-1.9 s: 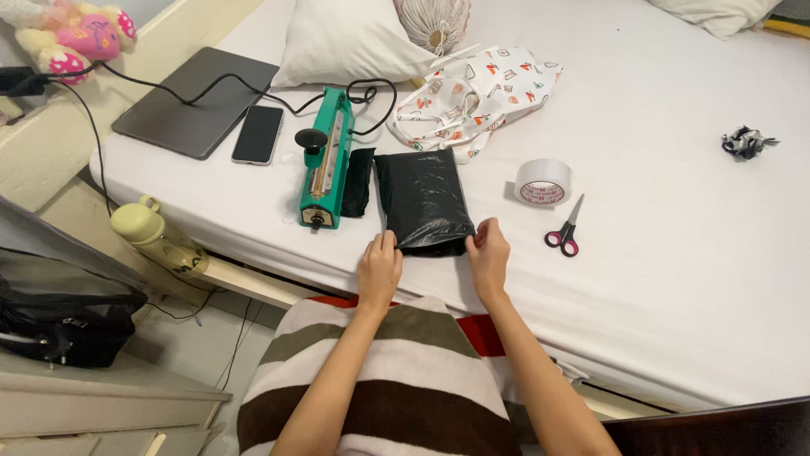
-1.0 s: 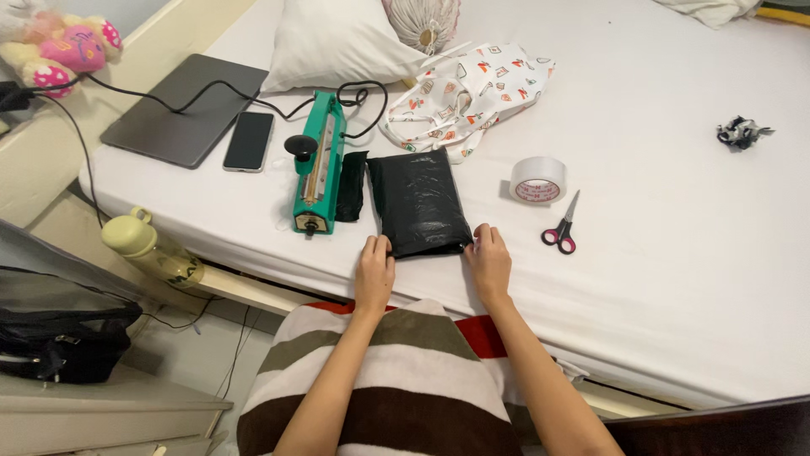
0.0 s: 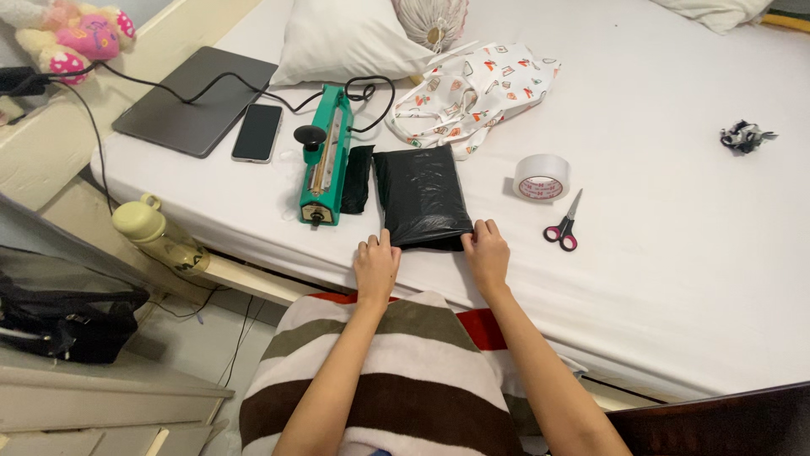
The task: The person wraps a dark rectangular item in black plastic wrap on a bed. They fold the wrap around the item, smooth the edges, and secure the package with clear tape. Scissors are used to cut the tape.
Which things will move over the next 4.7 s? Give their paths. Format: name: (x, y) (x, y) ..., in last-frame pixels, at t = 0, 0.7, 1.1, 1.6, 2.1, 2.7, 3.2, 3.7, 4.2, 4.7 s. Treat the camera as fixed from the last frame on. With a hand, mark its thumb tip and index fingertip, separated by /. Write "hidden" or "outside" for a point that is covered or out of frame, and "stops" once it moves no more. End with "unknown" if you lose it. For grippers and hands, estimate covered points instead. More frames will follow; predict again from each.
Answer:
left hand: (391, 248)/(384, 244) (392, 249)/(385, 240) (391, 248)/(383, 247) (388, 256)/(382, 257) (281, 195)/(273, 159) (287, 167)/(272, 137) (369, 248)/(354, 227) (396, 251)/(388, 239) (396, 248)/(384, 232) (394, 243)/(387, 238)
right hand: (470, 234)/(476, 237) (463, 240)/(474, 225) (413, 268)/(407, 245) (400, 265)/(397, 250) (375, 231)/(370, 231) (388, 214)/(382, 215) (433, 245)/(427, 250) (428, 278)/(405, 254) (421, 278)/(403, 252) (420, 275)/(400, 249)

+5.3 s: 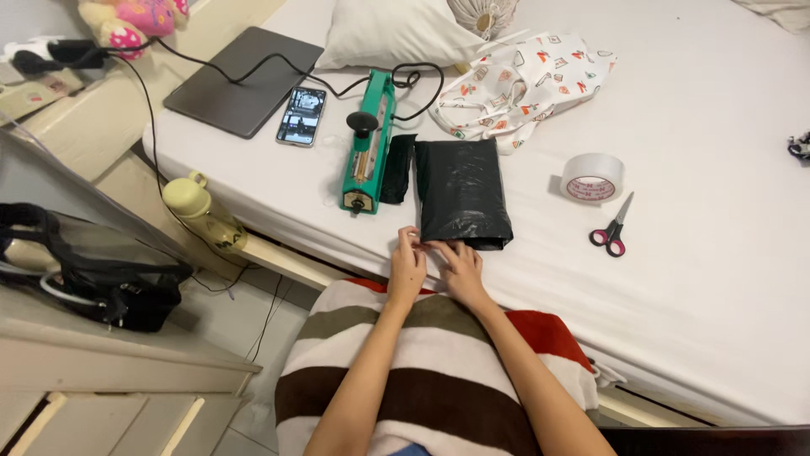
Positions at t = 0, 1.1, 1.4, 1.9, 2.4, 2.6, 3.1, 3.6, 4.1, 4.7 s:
black plastic mailer bag: (462, 193) (461, 194) (462, 193) (459, 194) (457, 195) (458, 196) (458, 195) (458, 194) (477, 159) (478, 155)
black plastic strip: (397, 168) (397, 168) (397, 168) (397, 168) (397, 168) (397, 168) (397, 168) (397, 168) (397, 168) (424, 203)
left hand: (418, 249)/(416, 231) (429, 246)/(417, 239) (426, 246)/(415, 238) (421, 244)/(413, 234) (422, 241)/(412, 241) (419, 243)/(412, 242) (429, 254)/(441, 236) (438, 230)/(426, 212) (436, 177)/(441, 161) (417, 218)/(426, 207)
right hand: (445, 270)/(429, 243) (449, 270)/(445, 250) (446, 272)/(439, 254) (497, 257)/(498, 241) (502, 242)/(512, 245) (511, 243)/(514, 247) (495, 254)/(508, 239) (489, 233)/(497, 212) (504, 187)/(505, 166) (521, 205)/(526, 187)

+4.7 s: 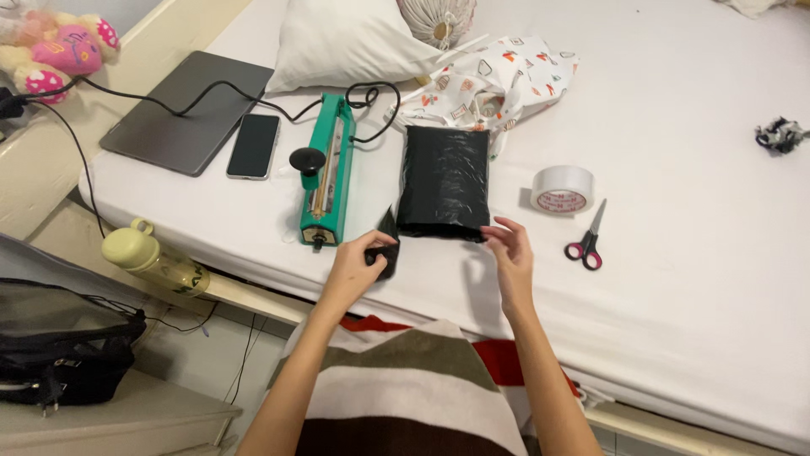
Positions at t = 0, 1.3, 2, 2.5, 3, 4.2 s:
black plastic strip: (385, 246) (438, 253) stops
left hand: (381, 259)/(390, 245) (399, 236)/(382, 222) (401, 242)/(389, 229) (398, 236)/(384, 220) (394, 230)/(380, 217) (391, 232)/(381, 220)
right hand: (490, 236)/(494, 214) (482, 255)/(482, 265) (479, 254)/(479, 244) (480, 254)/(480, 245) (481, 244)/(485, 237) (482, 237)/(492, 233)

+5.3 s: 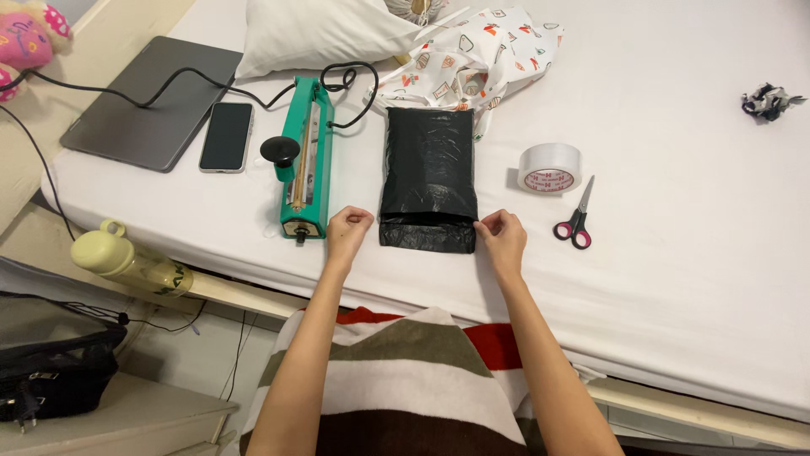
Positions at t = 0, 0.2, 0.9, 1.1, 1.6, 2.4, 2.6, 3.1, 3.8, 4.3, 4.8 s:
dark folded item in clear plastic: hidden hidden hidden hidden hidden hidden hidden hidden (499, 312) (649, 226) (651, 226)
left hand: (371, 216)/(370, 217) (371, 213)/(370, 218) (375, 216)/(376, 216) (374, 215)/(375, 216) (373, 198)/(373, 199) (413, 110)/(411, 110) (427, 120)/(422, 121) (428, 123)/(422, 120) (416, 116)/(414, 107) (394, 171)/(367, 160) (386, 187)/(367, 177)
right hand: (477, 224)/(486, 227) (480, 226)/(487, 224) (475, 218)/(480, 222) (479, 210)/(476, 226) (477, 225)/(469, 227) (431, 204)/(429, 210) (428, 205)/(426, 211) (433, 205)/(429, 213) (561, 294)/(549, 291) (646, 233)/(633, 232) (479, 210)/(472, 200)

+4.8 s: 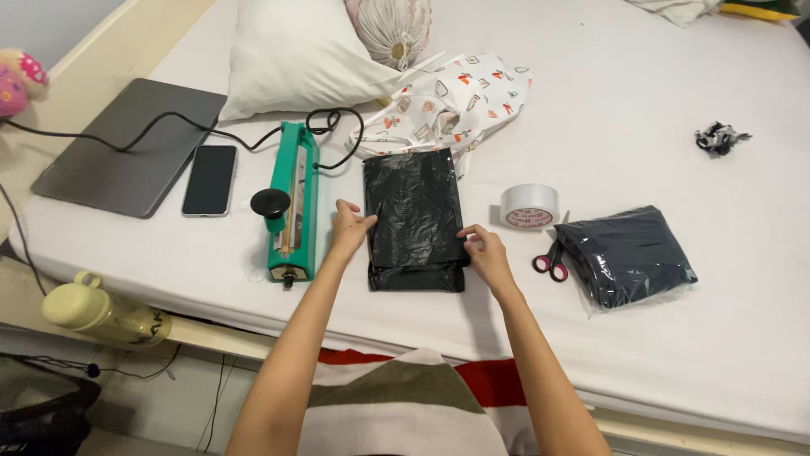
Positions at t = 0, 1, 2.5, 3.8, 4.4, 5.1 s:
left hand: (374, 219)/(355, 209) (379, 226)/(370, 199) (407, 188)/(400, 167) (434, 326)/(432, 294) (431, 331)/(431, 299) (412, 324)/(416, 294)
right hand: (467, 244)/(460, 234) (459, 238)/(464, 232) (409, 183)/(407, 166) (458, 249)/(464, 233) (456, 260)/(466, 239) (451, 292)/(444, 278)

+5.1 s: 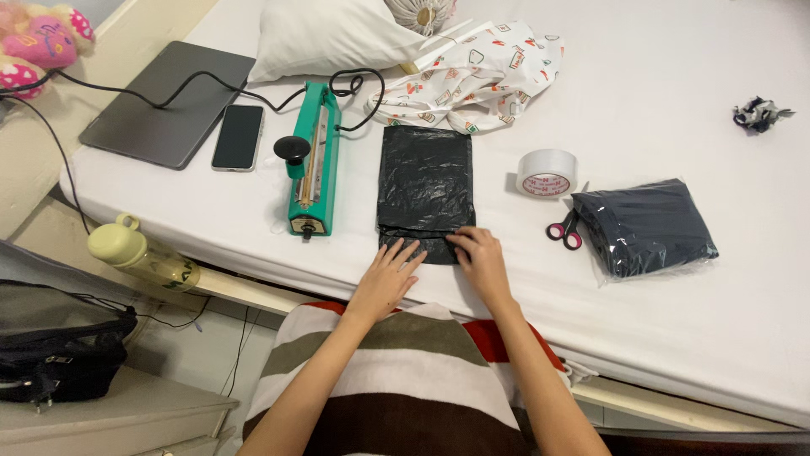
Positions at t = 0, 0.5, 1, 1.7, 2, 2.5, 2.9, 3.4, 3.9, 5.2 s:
roll of clear tape: (547, 172) (547, 172) (547, 172) (547, 172) (547, 172) (547, 172) (547, 172) (546, 176) (435, 248) (416, 309)
left hand: (417, 279)/(423, 251) (396, 267)/(399, 241) (392, 266)/(393, 236) (371, 262)/(387, 234) (369, 255)/(389, 238) (366, 228)/(366, 222) (370, 241)/(365, 233) (368, 246)/(375, 233) (404, 242)/(413, 214) (384, 294)/(384, 296)
right hand: (456, 251)/(450, 238) (457, 258)/(453, 243) (458, 261)/(460, 243) (479, 267)/(464, 242) (486, 266)/(470, 238) (480, 241)/(485, 229) (471, 250)/(481, 234) (585, 183)/(553, 170) (474, 244)/(441, 233) (412, 335)/(411, 310)

